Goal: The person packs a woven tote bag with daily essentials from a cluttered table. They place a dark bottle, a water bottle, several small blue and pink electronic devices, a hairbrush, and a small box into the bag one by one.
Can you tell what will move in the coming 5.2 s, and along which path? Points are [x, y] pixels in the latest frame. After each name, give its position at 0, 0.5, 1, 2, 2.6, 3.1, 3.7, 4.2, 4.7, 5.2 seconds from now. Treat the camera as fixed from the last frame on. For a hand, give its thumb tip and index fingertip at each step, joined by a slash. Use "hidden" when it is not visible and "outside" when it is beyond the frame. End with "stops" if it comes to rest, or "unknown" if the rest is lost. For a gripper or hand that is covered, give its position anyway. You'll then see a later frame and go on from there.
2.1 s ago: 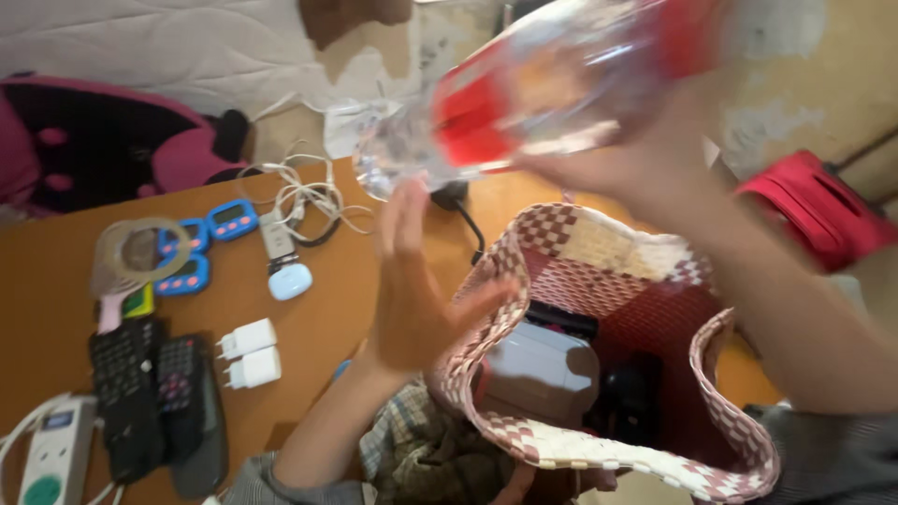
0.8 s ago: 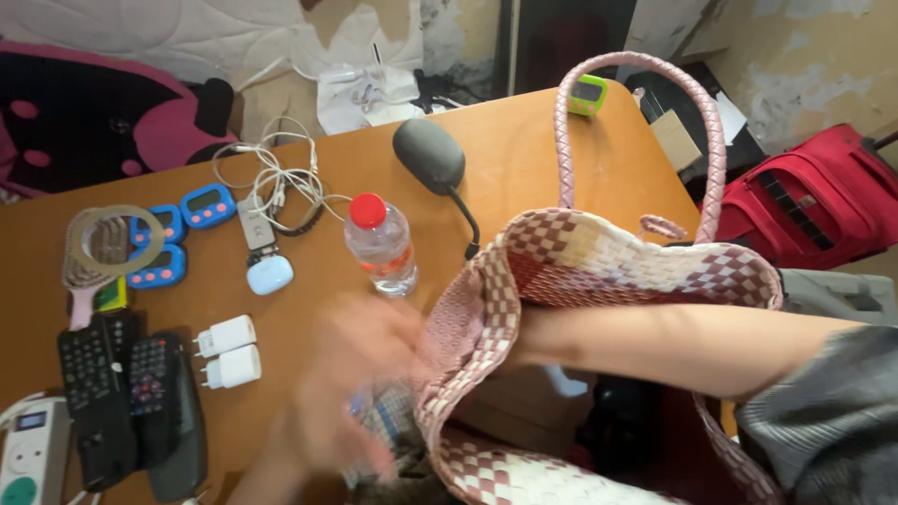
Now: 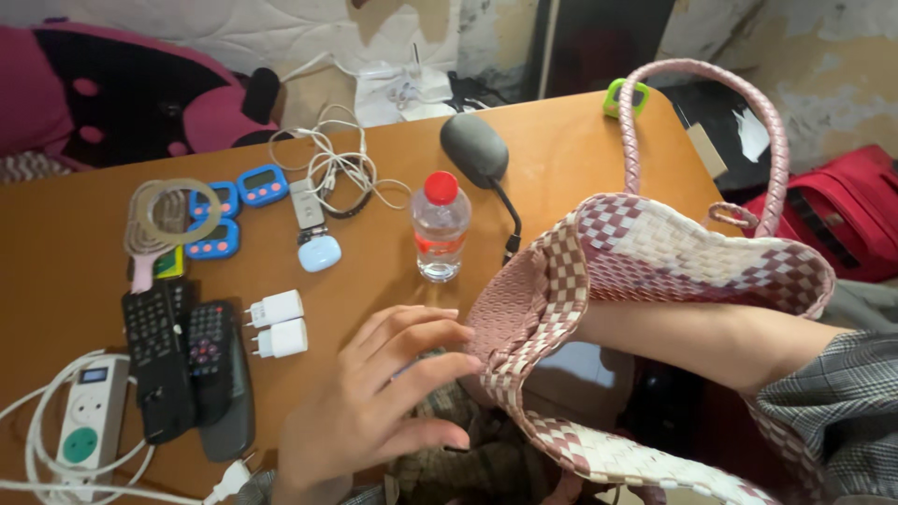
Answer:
pink and white woven tote bag: [645, 351] [645, 359] [645, 362] [647, 346] [664, 381] [709, 380] [667, 362] [668, 360] [652, 335] [655, 339]
blue timer with pink buttons: [388, 361] [388, 361] [388, 361] [390, 370] [408, 321] [637, 391] [633, 357] [578, 339] hidden hidden
left hand: [475, 446]/[471, 360] [549, 480]/[567, 436] [537, 473]/[546, 436] [388, 393]/[410, 346] [406, 365]/[410, 289] [604, 448]/[650, 303] [602, 320]/[569, 330] [590, 333]/[573, 339] stops
right hand: [511, 278]/[482, 256] [552, 304]/[517, 278] [536, 341]/[518, 332] [531, 336]/[515, 327] [611, 346]/[587, 327] [680, 400]/[665, 391] [655, 371]/[642, 338] [601, 342]/[593, 336] [553, 374]/[530, 357] [564, 383]/[549, 352]

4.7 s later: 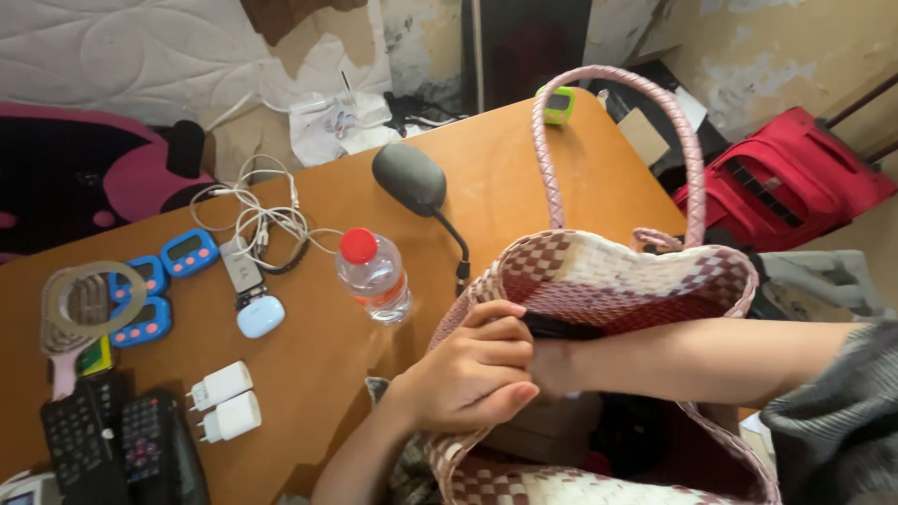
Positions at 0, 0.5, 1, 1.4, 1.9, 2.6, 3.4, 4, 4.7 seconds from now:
pink and white woven tote bag: [596, 372] [600, 377] [604, 386] [606, 386] [597, 385] [605, 390] [592, 387] stops
blue timer with pink buttons: hidden hidden hidden [527, 380] [525, 383] [521, 388] [511, 369] stops
blue timer with pink buttons: [188, 252] [188, 252] [188, 252] [188, 252] [188, 252] [188, 252] [188, 252] [205, 254] [393, 420]
left hand: [534, 390]/[519, 395] [534, 389]/[519, 393] [535, 381]/[514, 389] [535, 380]/[522, 382] [529, 374]/[513, 379] [518, 368]/[515, 391] [239, 286]/[205, 271] [230, 269]/[191, 232] [416, 445]/[361, 359]
right hand: [523, 399]/[498, 385] [536, 406]/[518, 374] [509, 376]/[497, 354] [522, 355]/[511, 349] [496, 341]/[477, 340] [476, 363]/[463, 359] [388, 352]/[347, 325] [424, 340]/[387, 326] [415, 385]/[351, 394]

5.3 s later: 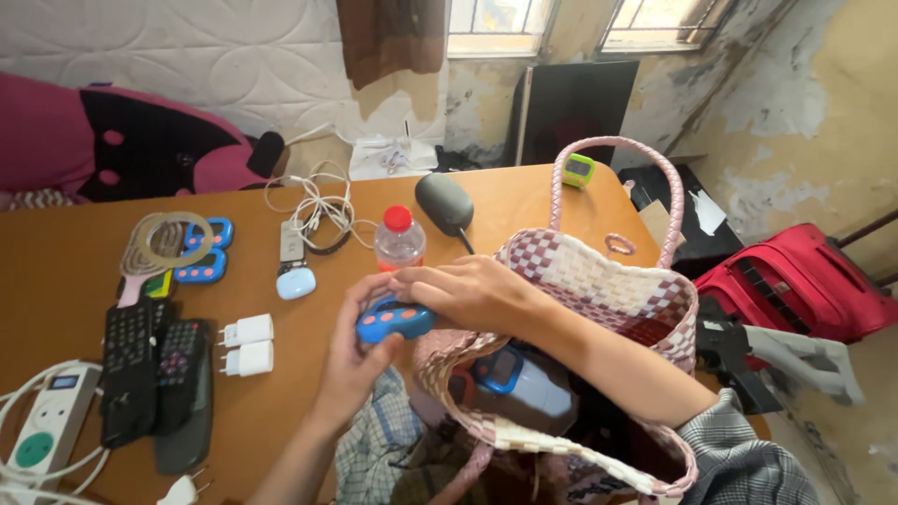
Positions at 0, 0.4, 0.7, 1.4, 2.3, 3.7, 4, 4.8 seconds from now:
pink and white woven tote bag: [558, 362] [558, 362] [574, 364] [561, 358] [561, 345] [551, 334] [557, 344] [573, 348]
blue timer with pink buttons: [393, 321] [434, 225] [473, 191] [537, 373] [482, 394] hidden hidden [482, 412]
left hand: [406, 332]/[388, 271] [412, 330]/[415, 307] [465, 372]/[506, 381] [417, 347]/[453, 334] [430, 344]/[464, 348] [432, 357]/[463, 353] [433, 355]/[465, 354] [436, 348]/[460, 355]
right hand: [421, 315]/[409, 292] [432, 248]/[455, 219] [463, 221]/[497, 203] [565, 395]/[564, 373] [494, 435]/[483, 432] [483, 427]/[462, 405] [484, 420]/[460, 398] [632, 393]/[594, 374]

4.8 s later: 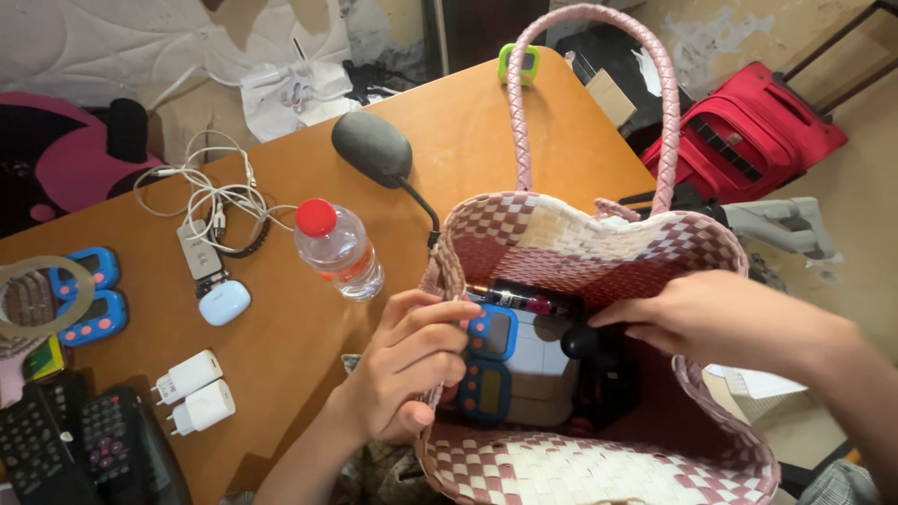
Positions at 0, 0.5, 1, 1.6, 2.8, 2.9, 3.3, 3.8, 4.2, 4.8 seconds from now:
pink and white woven tote bag: [589, 351] [616, 369] [594, 361] [598, 362] [574, 388] [565, 399] stops
blue timer with pink buttons: [91, 318] [91, 318] [91, 318] [91, 318] [91, 318] [91, 318] [96, 311] [101, 302] [151, 305] [310, 338]
left hand: [423, 415]/[451, 379] [413, 392]/[433, 366] [358, 364]/[385, 368] [407, 378]/[416, 368] [381, 375]/[402, 343] [293, 333]/[311, 315] [120, 288]/[90, 287] [140, 286]/[72, 304] [186, 296]/[113, 301] [372, 343]/[282, 299]
right hand: [643, 341]/[596, 325] [732, 328]/[708, 328] [775, 317]/[806, 336] [752, 302]/[749, 290] [395, 330]/[360, 295] [397, 331]/[355, 295] [384, 336]/[290, 340] [377, 377]/[311, 367] [377, 376]/[323, 365] [351, 307]/[306, 214]

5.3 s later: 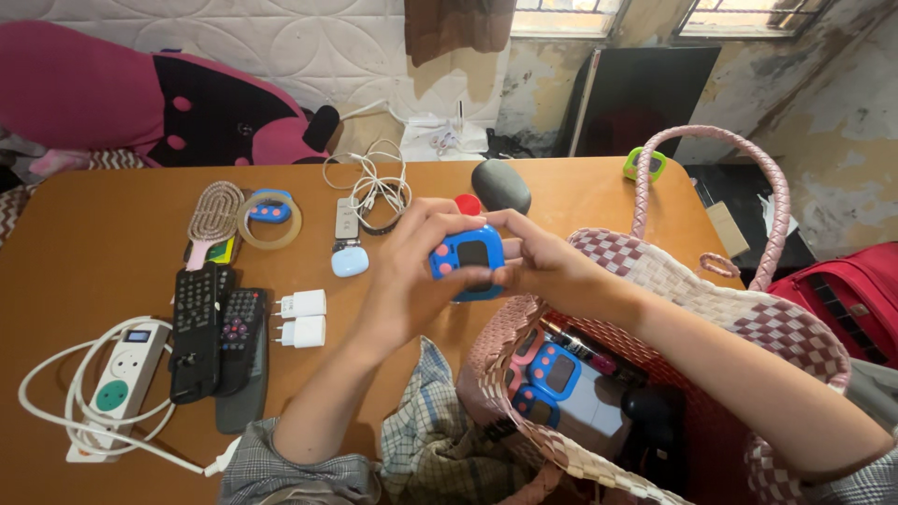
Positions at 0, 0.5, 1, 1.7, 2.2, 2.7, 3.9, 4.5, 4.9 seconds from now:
pink and white woven tote bag: [648, 376] [648, 376] [663, 363] [656, 342] [647, 349] [644, 348] [642, 348] stops
blue timer with pink buttons: [469, 262] [536, 222] [616, 367] [580, 395] [592, 397] [588, 395] [592, 395] [584, 384] [588, 391]
left hand: [482, 274]/[477, 221] [447, 247]/[469, 225] [515, 351]/[505, 358] [513, 361]/[497, 369] [516, 364]/[501, 370] [520, 362]/[507, 366] stops
right hand: [494, 274]/[474, 228] [544, 253]/[523, 191] [617, 380]/[605, 349] [583, 387]/[586, 369] [598, 377]/[600, 364] [608, 453]/[609, 440] [606, 447]/[580, 425] [593, 421]/[563, 402] [603, 427]/[607, 427]

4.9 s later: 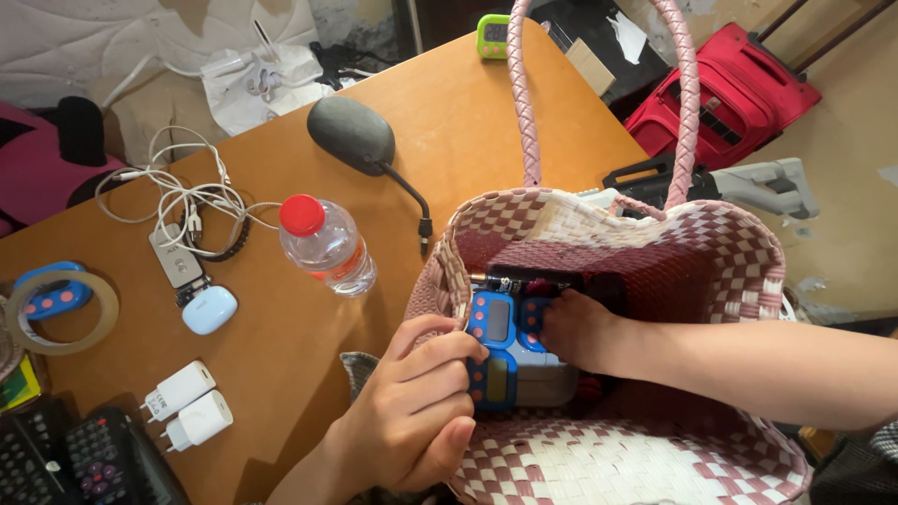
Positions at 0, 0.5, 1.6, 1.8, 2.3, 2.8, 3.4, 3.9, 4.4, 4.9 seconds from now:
pink and white woven tote bag: [603, 348] [619, 364] [579, 352] [579, 352] [579, 352] [579, 352] [579, 352] [579, 352] [607, 316] [583, 306]
blue timer with pink buttons: [53, 290] [53, 290] [53, 290] [53, 290] [74, 271] [103, 245] [363, 382] [582, 368] [545, 369] [530, 388]
roll of clear tape: [63, 311] [63, 311] [63, 311] [63, 311] [63, 311] [98, 353] [136, 352] stops
left hand: [471, 419]/[462, 416] [472, 410]/[471, 415] [164, 300]/[167, 296] [69, 253]/[55, 246] [97, 254]/[47, 259] [153, 255]/[56, 212] [430, 432]/[297, 361] [578, 412]/[592, 311] [561, 440]/[563, 409] [521, 437]/[538, 422]
right hand: [563, 350]/[566, 346] [530, 308]/[525, 295] [380, 367]/[355, 360] [378, 364]/[357, 361] [390, 373]/[374, 374] [385, 357]/[348, 364] [436, 380]/[377, 421] [625, 401]/[584, 353] [547, 376]/[509, 336] [521, 366]/[518, 355]

